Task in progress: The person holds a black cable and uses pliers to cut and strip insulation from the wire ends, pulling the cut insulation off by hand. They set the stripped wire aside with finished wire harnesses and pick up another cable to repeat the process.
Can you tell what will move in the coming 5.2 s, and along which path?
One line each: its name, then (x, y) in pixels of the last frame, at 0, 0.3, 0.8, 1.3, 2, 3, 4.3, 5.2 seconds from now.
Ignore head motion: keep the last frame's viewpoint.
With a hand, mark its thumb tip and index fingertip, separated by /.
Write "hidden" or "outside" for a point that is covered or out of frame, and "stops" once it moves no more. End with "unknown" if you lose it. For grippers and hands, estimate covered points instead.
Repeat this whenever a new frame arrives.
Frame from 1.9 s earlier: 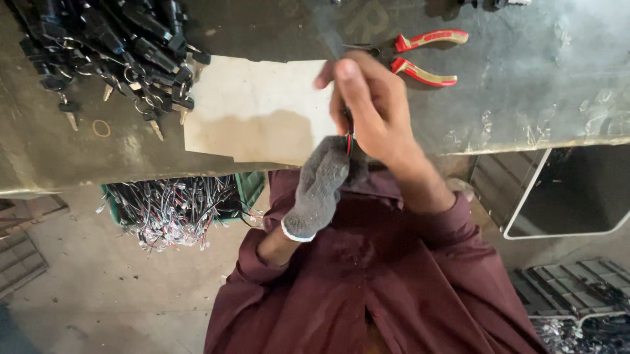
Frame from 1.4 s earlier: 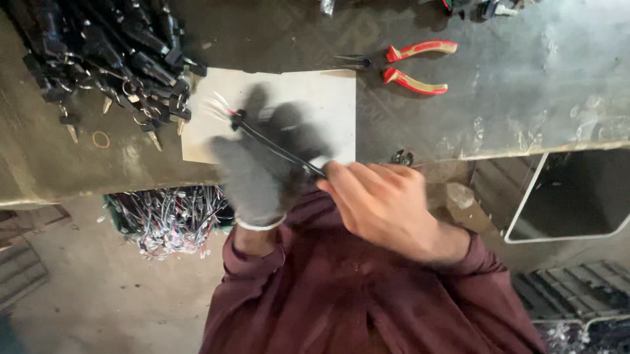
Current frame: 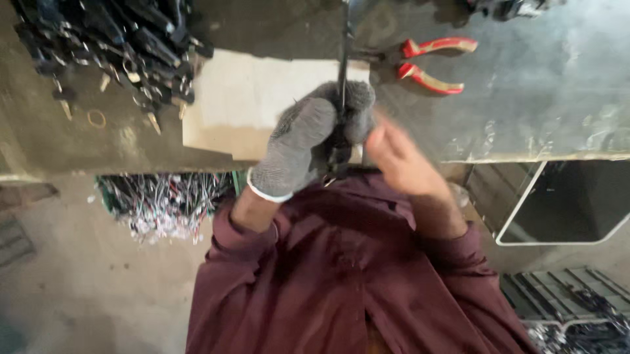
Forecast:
red and yellow needle-nose pliers: (404, 59) (404, 59) (404, 59) (404, 59) (404, 59) (407, 73) (392, 148) (395, 150)
key switch with black cable: (343, 93) (325, 139) (316, 132) (324, 127) (330, 123) (353, 104) (386, 134) (399, 142)
left hand: (333, 122)/(354, 102) (353, 146)/(344, 122) (371, 158)/(365, 135) (367, 158)/(364, 120) (361, 163)/(376, 132) (339, 128)/(346, 117) (369, 166)/(352, 113) (364, 196)/(371, 138)
right hand: (379, 121)/(365, 92) (390, 148)/(378, 124) (369, 166)/(374, 124) (370, 163)/(371, 127) (361, 148)/(351, 141) (397, 94)/(426, 58) (375, 145)/(391, 131) (366, 145)/(379, 125)

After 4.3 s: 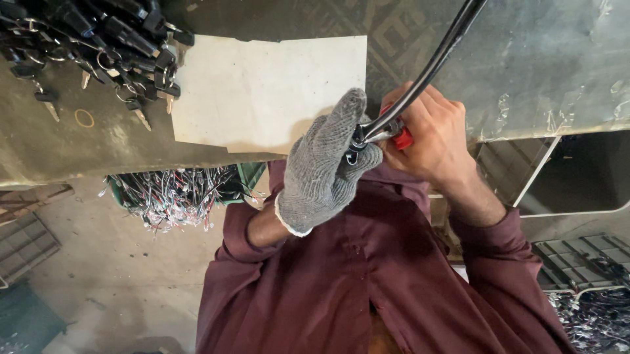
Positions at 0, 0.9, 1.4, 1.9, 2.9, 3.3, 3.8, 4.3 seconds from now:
red and yellow needle-nose pliers: (396, 130) (399, 132) (405, 56) stops
key switch with black cable: (389, 117) (401, 127) (234, 89) (41, 45) stops
key switch with black cable: hidden hidden hidden hidden (352, 138) (422, 191) (308, 114) (308, 132)
left hand: (373, 150)/(351, 95) (367, 184)/(372, 122) (170, 81)/(62, 46) (352, 131)/(339, 72) (359, 151)/(355, 151) (402, 206)/(408, 195) (337, 118)/(320, 89) (370, 144)/(361, 113)
right hand: (379, 126)/(395, 110) (369, 127)/(382, 105) unknown

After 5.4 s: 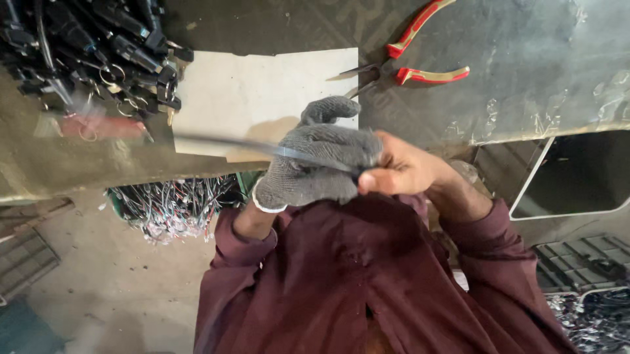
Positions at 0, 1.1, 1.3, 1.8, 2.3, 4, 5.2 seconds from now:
red and yellow needle-nose pliers: (396, 65) (381, 115) (384, 126) (378, 132) (385, 134) (388, 72) (388, 72)
key switch with black cable: (315, 160) (390, 121) (387, 120) (376, 117) (381, 110) hidden hidden
key switch with black cable: hidden hidden hidden hidden hidden outside (330, 163)
left hand: (354, 196)/(366, 163) (327, 131)/(361, 140) (337, 136)/(370, 119) (361, 158)/(332, 108) (346, 135)/(341, 103) (374, 127)/(369, 78) (230, 166)/(248, 158)
right hand: (365, 175)/(334, 146) (369, 124)/(386, 109) (350, 122)/(388, 111) (366, 126)/(376, 111) (385, 135)/(393, 122) outside (323, 168)/(356, 166)

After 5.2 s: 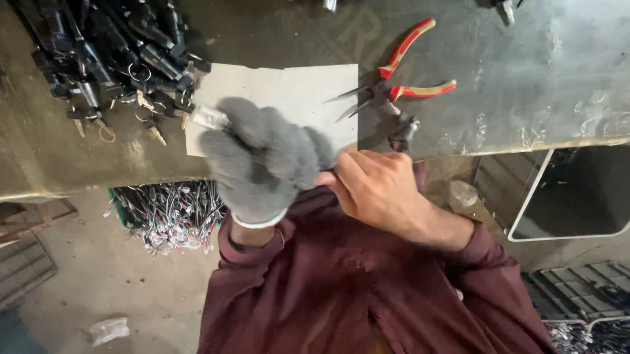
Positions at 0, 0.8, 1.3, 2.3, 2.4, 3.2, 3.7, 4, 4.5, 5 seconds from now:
red and yellow needle-nose pliers: (388, 85) (388, 85) (388, 85) (388, 85) (388, 85) (388, 85) (388, 85) (456, 73) (375, 131) (377, 141)
key switch with black cable: (330, 167) (416, 167) (304, 128) (311, 151) (311, 147) (311, 171) (288, 83) (364, 115) (377, 123) (370, 125)
left hand: (238, 163)/(255, 156) (387, 194)/(389, 181) (345, 135)/(339, 119) (369, 161)/(356, 132) (363, 165)/(353, 130) (357, 193)/(364, 166) (303, 110)/(304, 85) (348, 145)/(361, 128) (327, 158)/(345, 151) (360, 167)/(341, 114)
right hand: (324, 174)/(355, 173) (520, 182)/(530, 125) (368, 142)/(361, 107) (367, 151)/(367, 127) (366, 155)/(366, 128) (367, 186)/(331, 160) (350, 149)/(373, 63) (417, 98)/(428, 78) (352, 128)/(383, 119) (362, 139)/(378, 126)

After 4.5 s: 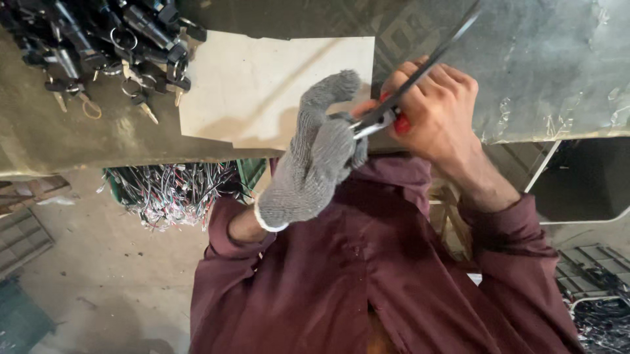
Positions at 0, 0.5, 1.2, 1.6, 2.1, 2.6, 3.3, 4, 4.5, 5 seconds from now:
red and yellow needle-nose pliers: (390, 115) (392, 124) (384, 129) (384, 127) (409, 57) stops
key switch with black cable: (390, 104) (386, 109) (389, 103) (401, 121) (262, 69) (98, 7) stops
key switch with black cable: hidden hidden hidden hidden hidden hidden (344, 140) (449, 189) (317, 105) (317, 110)
left hand: (332, 140)/(351, 133) (369, 153)/(352, 95) (363, 143)/(346, 85) (368, 161)/(360, 100) (198, 64)/(94, 23) (412, 130)/(380, 52) (304, 117)/(304, 97) (415, 207)/(422, 189) (353, 121)/(344, 100) (382, 142)/(370, 107)
right hand: (361, 108)/(396, 99) (370, 120)/(390, 108) (364, 130)/(383, 116) (364, 119)/(375, 101) unknown

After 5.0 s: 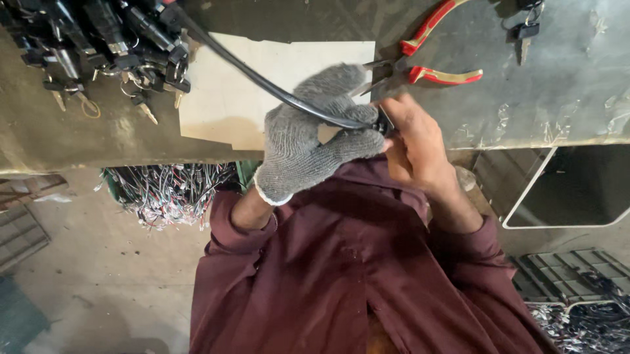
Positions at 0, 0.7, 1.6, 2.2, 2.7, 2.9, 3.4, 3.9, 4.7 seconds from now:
red and yellow needle-nose pliers: (409, 62) (409, 62) (409, 62) (392, 122) (392, 125) (394, 130) (391, 130) (395, 139) (404, 61)
key switch with black cable: (317, 113) (343, 103) (315, 62) (397, 127) (382, 120) (383, 115) (389, 103) (403, 133) hidden
left hand: (381, 146)/(370, 111) (372, 152)/(377, 116) (332, 108)/(343, 79) (345, 154)/(359, 133) (367, 168)/(356, 107) (370, 158)/(354, 99) (349, 129)/(355, 95) (364, 170)/(372, 112) (340, 101)/(309, 48)
right hand: (385, 135)/(382, 106) (373, 140)/(372, 141) (361, 128)/(397, 50) (369, 117)/(394, 104) (379, 125)/(385, 106) (376, 129)/(389, 106) (388, 135)/(400, 121) (362, 131)/(386, 116) outside/(456, 11)

